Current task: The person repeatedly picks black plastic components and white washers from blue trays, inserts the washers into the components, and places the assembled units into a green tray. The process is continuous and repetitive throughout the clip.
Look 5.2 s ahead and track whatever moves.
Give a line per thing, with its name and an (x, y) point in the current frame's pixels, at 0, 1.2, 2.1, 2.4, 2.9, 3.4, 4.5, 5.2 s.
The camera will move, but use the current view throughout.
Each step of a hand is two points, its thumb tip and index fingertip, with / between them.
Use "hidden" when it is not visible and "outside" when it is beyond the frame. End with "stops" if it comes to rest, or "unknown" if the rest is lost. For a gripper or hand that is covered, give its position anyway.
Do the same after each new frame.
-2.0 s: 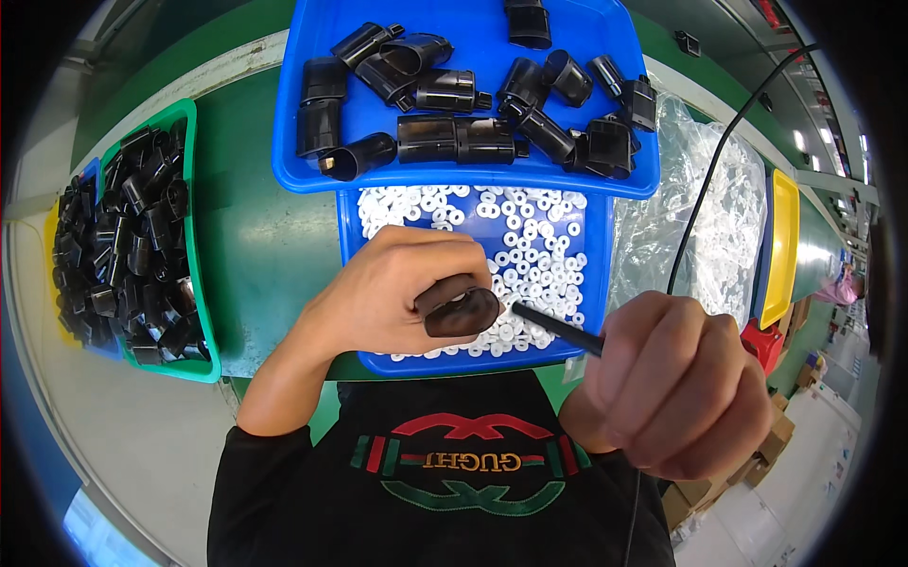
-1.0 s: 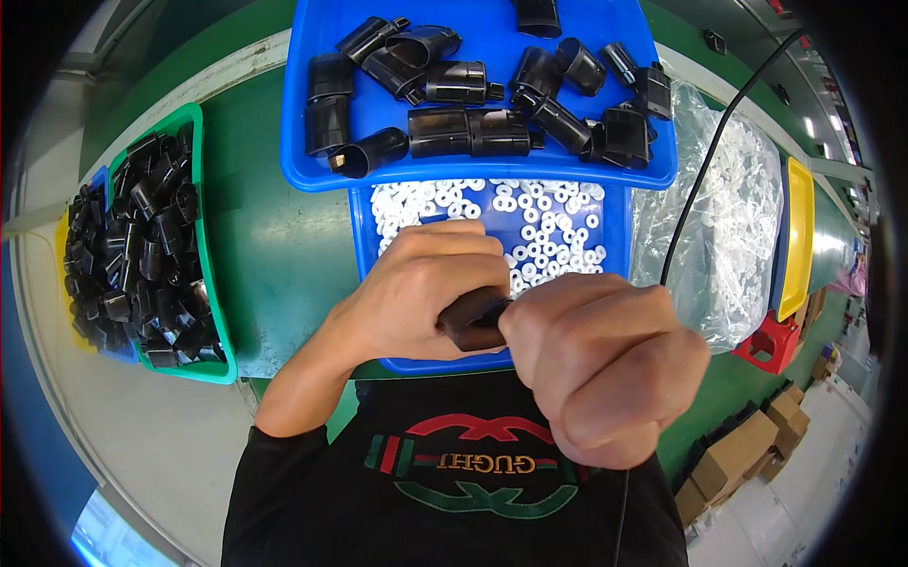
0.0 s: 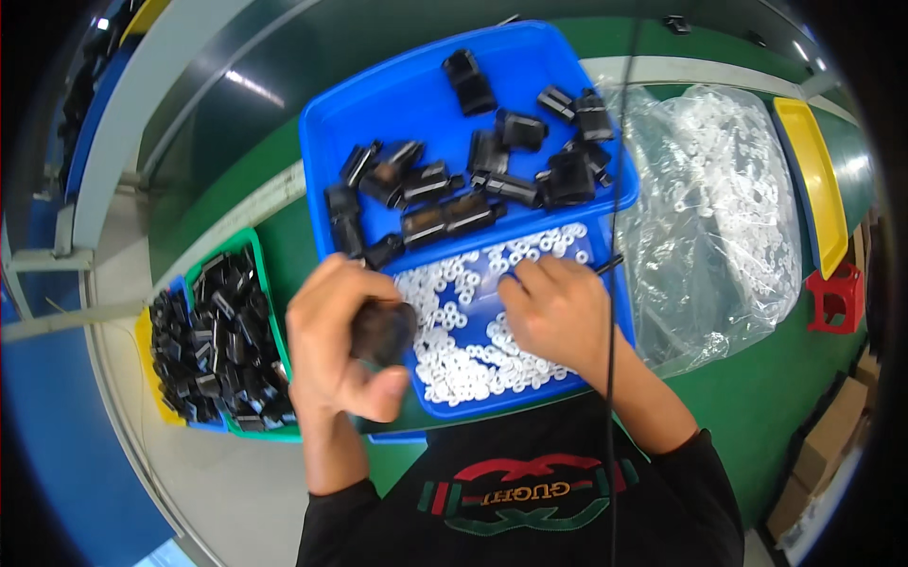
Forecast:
black rod tool: (607, 265) (594, 261) (580, 264) (581, 263) (571, 300) (548, 366) (533, 350) (521, 371)
black plastic component: (383, 330) (318, 79) stops
black plastic component: (402, 156) (402, 156) (376, 196) (363, 218) (402, 302) (453, 329) (465, 326) (453, 353)
white washer: hidden hidden hidden hidden hidden (498, 358) (462, 325) (453, 349)
left hand: (421, 375)/(387, 297) (383, 139)/(369, 130) (387, 156)/(377, 117) (332, 210)/(334, 148) (370, 326)/(391, 224) (476, 345)/(441, 301) (348, 329)/(387, 334) (387, 330)/(394, 316)
right hand: (520, 302)/(523, 299) (513, 304)/(510, 292) (507, 305)/(506, 298) (507, 301)/(502, 297) (521, 299)/(490, 276) (474, 386)/(474, 337) (474, 354)/(468, 302) (467, 368)/(456, 326)

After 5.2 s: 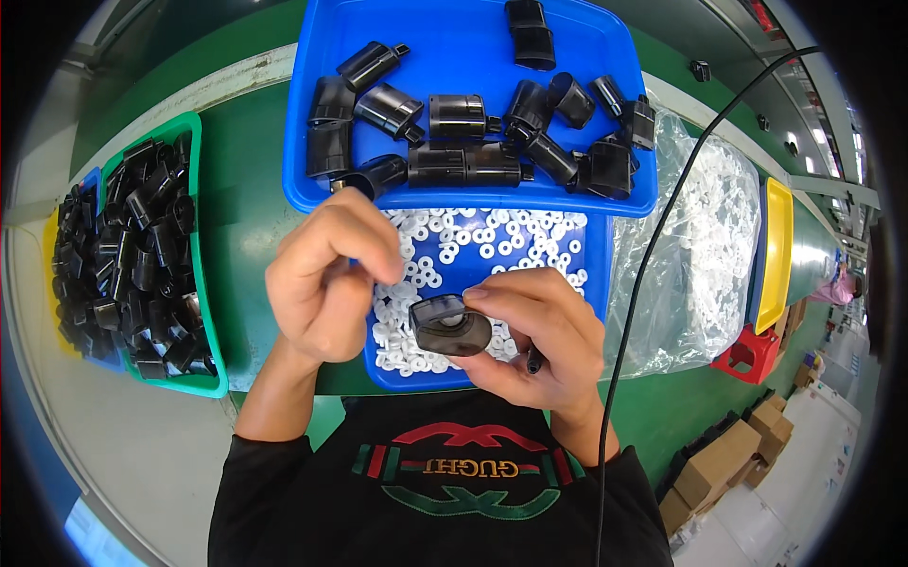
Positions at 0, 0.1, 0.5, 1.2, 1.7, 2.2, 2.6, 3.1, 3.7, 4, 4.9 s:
black rod tool: (533, 360) (535, 360) (510, 351) (452, 328) (428, 347) (533, 289) (570, 266) (561, 264) stops
black plastic component: (450, 325) (451, 324) (435, 317) (438, 329) (427, 340) (372, 303) outside outside outside outside outside
left hand: (367, 280)/(391, 265) (397, 319)/(440, 253) (449, 326)/(463, 298) (478, 335)/(461, 308) (473, 335)/(453, 306) (436, 304)/(409, 271) outside outside outside (276, 4)/(284, 3) outside
right hand: (455, 342)/(473, 295) (456, 341)/(474, 294) (545, 345)/(538, 338) (494, 428)/(517, 435) (451, 410)/(505, 417) (533, 314)/(535, 312) (474, 272)/(471, 230) (474, 267)/(476, 247) (463, 266)/(462, 233) (471, 263)/(470, 242) (465, 265)/(464, 241)

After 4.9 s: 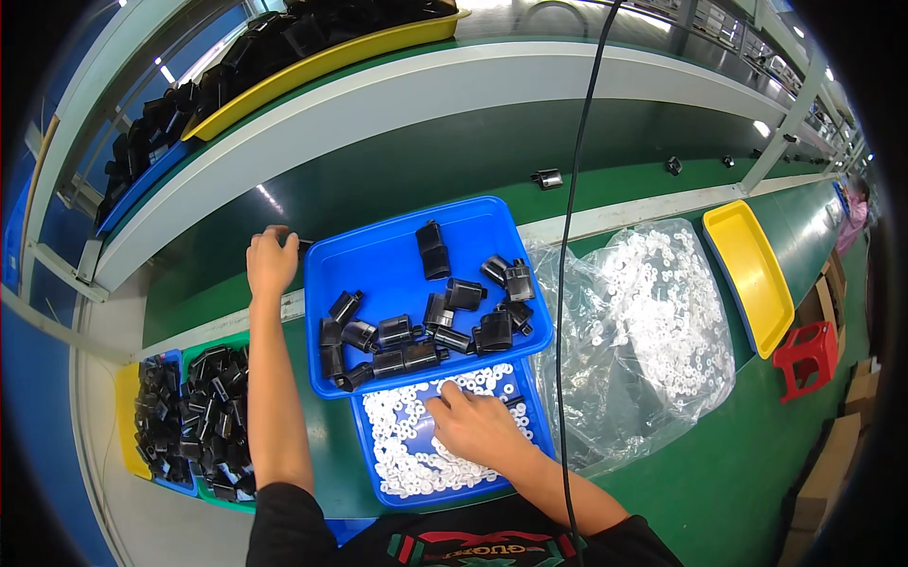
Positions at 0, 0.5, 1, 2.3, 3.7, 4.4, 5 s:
black rod tool: (514, 401) (515, 401) hidden (472, 456) (470, 470) (464, 473) (453, 477)
black plastic component: (288, 238) (315, 243) stops
black plastic component: (345, 306) (348, 305) (393, 407) (417, 445) (420, 445) (412, 451) (402, 458)
left hand: (295, 236)/(286, 232) (360, 310)/(346, 283) (409, 427)/(398, 382) (414, 458)/(398, 429) (364, 410)/(359, 407) (360, 417)/(362, 412) (356, 418)/(358, 416)
right hand: (443, 421)/(436, 404) (447, 421)/(442, 411) (454, 420)/(433, 406) (422, 468)/(412, 421) (436, 462)/(417, 426) (424, 468)/(409, 430) (413, 474)/(401, 440)

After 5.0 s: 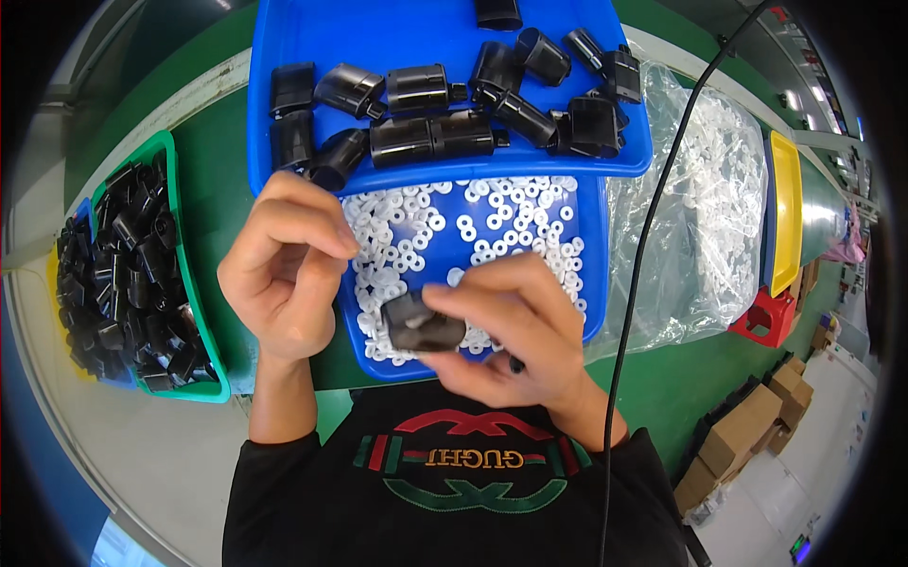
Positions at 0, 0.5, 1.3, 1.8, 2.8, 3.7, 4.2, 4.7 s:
black rod tool: (516, 364) (517, 368) (499, 348) (418, 323) (448, 344) (559, 363) (564, 218) (549, 211)
black plastic component: (423, 322) (424, 318) (427, 323) (439, 324) (440, 332) (411, 314) outside outside
white washer: (417, 326) (430, 313) (424, 312) hidden hidden hidden hidden hidden
left hand: (333, 244)/(341, 242) (351, 307)/(396, 250) (454, 322)/(443, 300) (465, 334)/(443, 300) (456, 345)/(449, 314) (429, 307)/(417, 305) outside outside
right hand: (433, 344)/(431, 294) (436, 342)/(434, 288) (669, 478)/(667, 468) (454, 433)/(512, 431) (489, 446)/(561, 450) (560, 415)/(597, 411) (464, 266)/(461, 244) (455, 255)/(462, 245)

